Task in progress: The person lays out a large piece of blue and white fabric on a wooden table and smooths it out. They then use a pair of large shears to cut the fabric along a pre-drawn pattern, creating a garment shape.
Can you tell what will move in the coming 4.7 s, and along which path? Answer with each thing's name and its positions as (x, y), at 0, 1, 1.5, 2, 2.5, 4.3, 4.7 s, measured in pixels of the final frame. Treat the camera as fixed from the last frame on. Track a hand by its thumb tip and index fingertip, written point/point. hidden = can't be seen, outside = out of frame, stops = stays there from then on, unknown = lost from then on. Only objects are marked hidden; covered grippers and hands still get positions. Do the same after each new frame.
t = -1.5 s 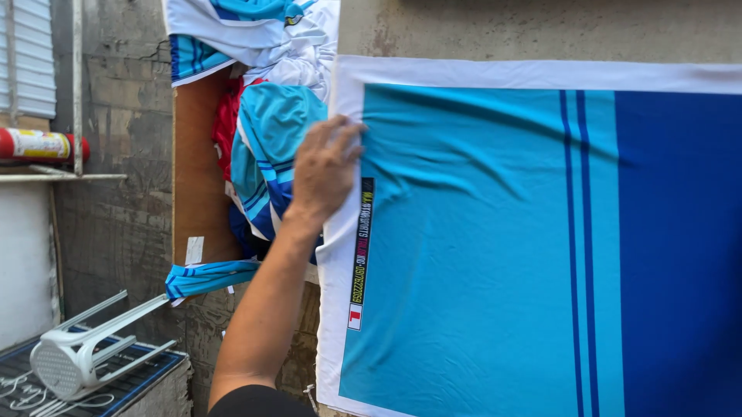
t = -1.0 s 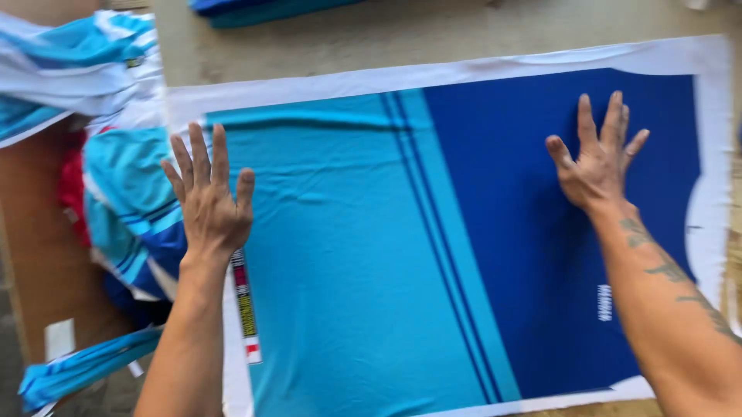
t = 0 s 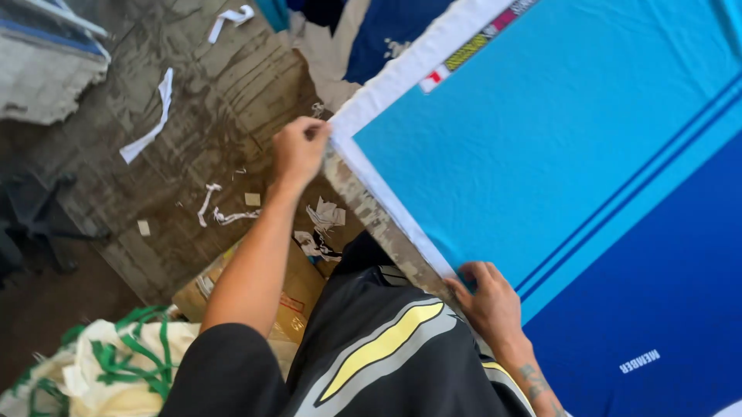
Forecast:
white-bordered blue printed fabric sheet: (614, 220) (614, 175) (617, 183) (608, 200) (601, 207) (590, 202) (590, 202)
left hand: (336, 130)/(328, 127) (342, 126)/(320, 99) (332, 133)/(321, 111) (416, 176)/(405, 124) (419, 185)/(406, 130) (611, 324)/(634, 303) outside
right hand: (444, 279)/(463, 271) (457, 275)/(465, 272) (454, 278)/(462, 278) (611, 375)/(663, 389) (612, 399)/(666, 413) unknown

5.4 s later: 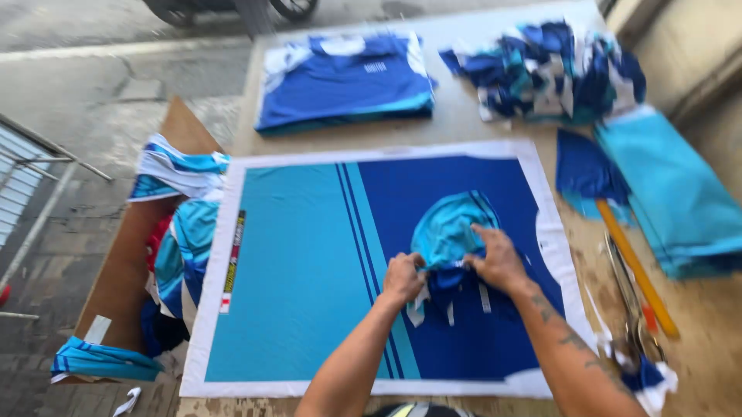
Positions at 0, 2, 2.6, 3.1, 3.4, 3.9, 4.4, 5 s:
cut blue and turquoise shirt panel: (452, 249) (243, 169) (338, 220) (351, 228) (348, 243) (340, 254) (339, 262) (345, 275)
left hand: (427, 272)/(423, 266) (73, 218)/(83, 206) (241, 295)/(239, 283) (244, 314)/(236, 301) (231, 333)/(217, 322) (220, 359)/(201, 351) (215, 364)/(197, 358) (210, 365)/(192, 356)

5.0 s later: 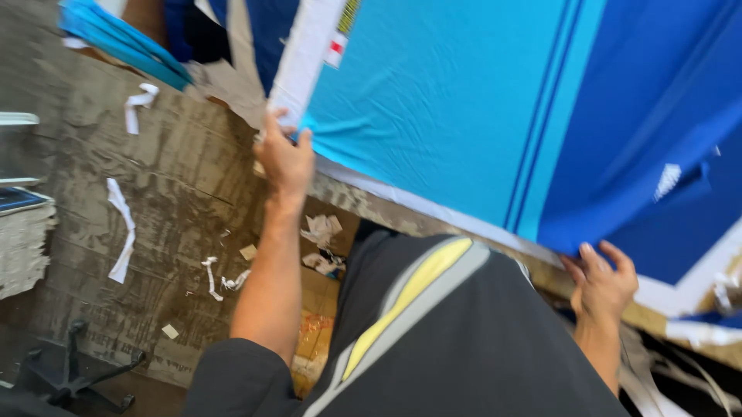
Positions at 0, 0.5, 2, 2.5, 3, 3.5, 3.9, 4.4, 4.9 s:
cut blue and turquoise shirt panel: (545, 104) (542, 118) (574, 71) (568, 69) (601, 86) (625, 110) (634, 118) (653, 112) (640, 100)
left hand: (310, 132)/(290, 111) (304, 127)/(287, 113) (388, 51)/(375, 7) (451, 94)/(442, 58) (574, 246)/(586, 225) (601, 256)/(603, 251) (581, 260)/(576, 259) (586, 265)/(587, 262) (605, 228)/(632, 215)
right hand: (588, 248)/(605, 249) (577, 249)/(595, 254) (574, 243)/(594, 252) (628, 268)/(633, 274) (709, 198)/(719, 197) (723, 265)/(736, 273) (700, 277)/(713, 282) (689, 286)/(701, 293) (724, 230)/(727, 241)

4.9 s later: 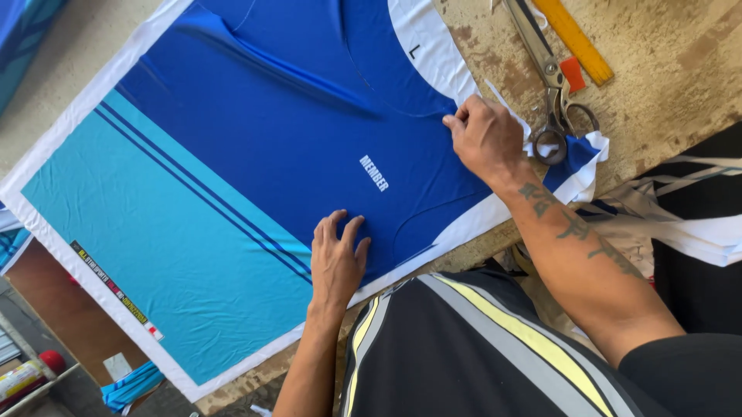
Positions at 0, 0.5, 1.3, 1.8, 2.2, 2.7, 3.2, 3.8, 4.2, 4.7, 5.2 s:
cut blue and turquoise shirt panel: (243, 191) (238, 178) (251, 172) (249, 169) (239, 160) (234, 155) (237, 147) (237, 150) (234, 140) (237, 143) (275, 174)
left hand: (364, 238)/(358, 219) (360, 228)/(352, 213) (207, 63)/(199, 44) (201, 18)/outside outside outside outside outside outside outside (236, 208)/(216, 198)
right hand: (446, 121)/(461, 123) (450, 120)/(469, 117) outside outside outside outside outside (419, 13)/(435, 4) (459, 161)/(476, 162) (455, 167)/(474, 152) (438, 170)/(436, 142)

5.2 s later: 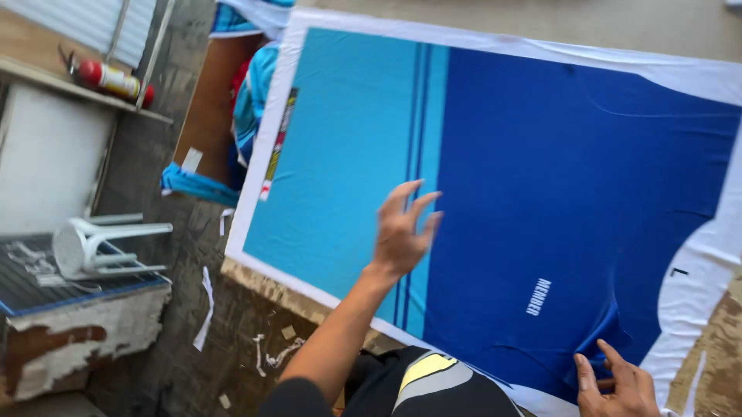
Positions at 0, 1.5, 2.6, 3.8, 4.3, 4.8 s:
cut blue and turquoise shirt panel: (458, 203) (422, 231) (461, 237) (420, 230) outside outside
left hand: (438, 215)/(437, 195) (273, 258)/(259, 245) (277, 256)/(259, 245) (275, 263)/(254, 244) (314, 313)/(305, 289) (329, 367)/(324, 353)
right hand: (582, 355)/(608, 339) (638, 347)/(647, 348) (578, 403)/(616, 400) (547, 368)/(608, 360) (634, 167)/(629, 129) (668, 99)/(674, 78)

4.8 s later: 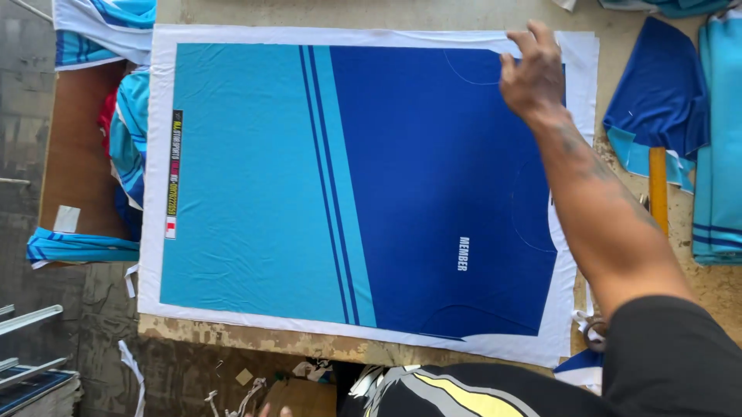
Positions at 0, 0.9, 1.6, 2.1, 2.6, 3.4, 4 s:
white-bordered blue printed fabric sheet: (354, 185) (354, 185) (354, 185) (354, 185) (495, 252) (493, 248) (499, 227)
large metal shears: (594, 319) (616, 319) outside outside (636, 407) (638, 402) (610, 398)
small blue and white fabric scrap: (580, 371) (580, 371) outside outside hidden hidden hidden
left hand: (285, 391)/(275, 379) (494, 394)/(490, 360) (625, 412)/(641, 389) (548, 370)/(553, 353) (555, 377)/(552, 353) (554, 377)/(554, 357) (552, 374)/(555, 359)
right hand: (509, 58)/(509, 40) (620, 330)/(643, 307) outside/(719, 362) outside/(721, 405) outside/(637, 373) outside/(642, 369) (644, 408)/(611, 353)

